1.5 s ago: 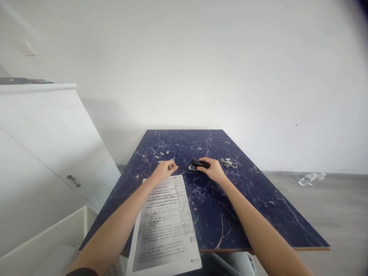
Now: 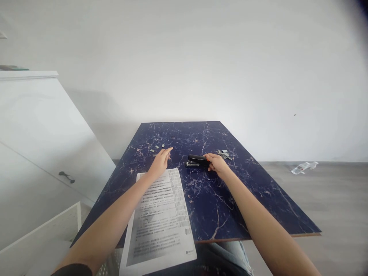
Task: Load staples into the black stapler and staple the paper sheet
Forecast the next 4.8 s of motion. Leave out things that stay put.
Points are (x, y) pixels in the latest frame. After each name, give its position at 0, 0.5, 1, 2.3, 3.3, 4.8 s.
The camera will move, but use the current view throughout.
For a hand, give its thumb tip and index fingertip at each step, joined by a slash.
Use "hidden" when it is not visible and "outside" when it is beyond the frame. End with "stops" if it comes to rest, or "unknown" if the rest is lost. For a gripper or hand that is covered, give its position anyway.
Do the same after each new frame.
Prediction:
left hand: (168, 155)/(174, 150) (171, 156)/(175, 158) (182, 166)/(181, 163) (173, 156)/(176, 152) (181, 165)/(182, 163) (181, 165)/(182, 163)
right hand: (205, 156)/(203, 157) (201, 155)/(202, 158) (198, 164)/(199, 159) stops

